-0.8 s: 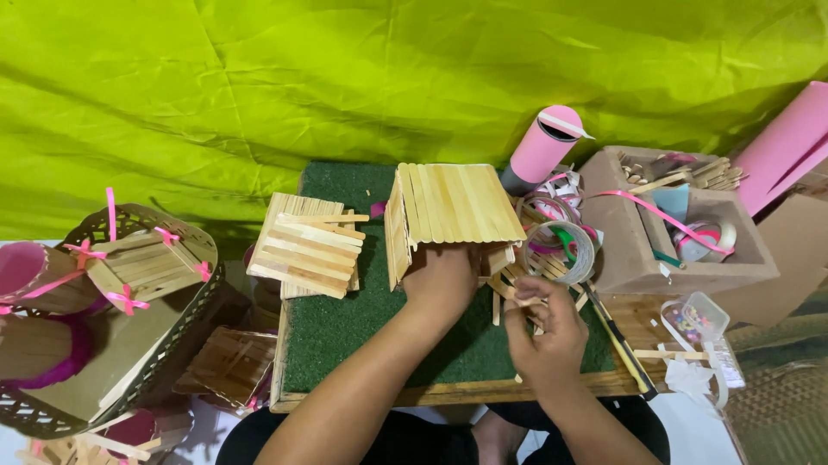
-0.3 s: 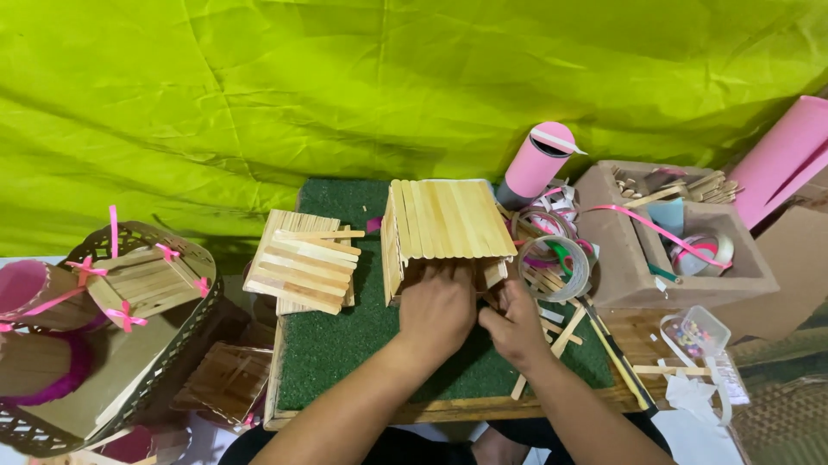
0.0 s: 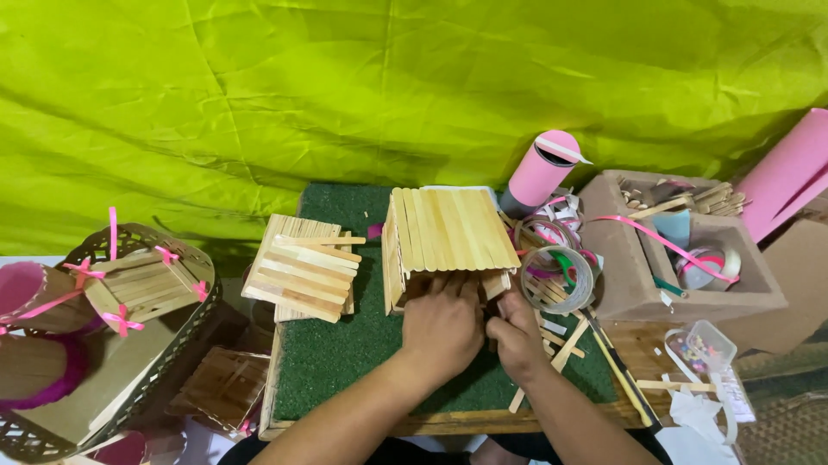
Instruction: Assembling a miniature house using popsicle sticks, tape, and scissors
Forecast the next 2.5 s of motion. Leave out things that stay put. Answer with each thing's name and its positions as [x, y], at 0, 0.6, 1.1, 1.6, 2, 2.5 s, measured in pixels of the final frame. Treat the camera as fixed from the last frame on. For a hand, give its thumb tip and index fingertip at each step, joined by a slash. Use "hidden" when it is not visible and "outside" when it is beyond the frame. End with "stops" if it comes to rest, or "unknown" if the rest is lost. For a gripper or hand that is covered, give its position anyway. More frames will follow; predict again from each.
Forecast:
left hand: [476, 300]/[469, 285] [470, 298]/[462, 289] [472, 301]/[464, 305] [468, 294]/[466, 303] stops
right hand: [491, 330]/[484, 274] [492, 330]/[478, 298] [491, 329]/[480, 300] [483, 327]/[487, 283] [486, 323]/[487, 275] [491, 323]/[488, 285]

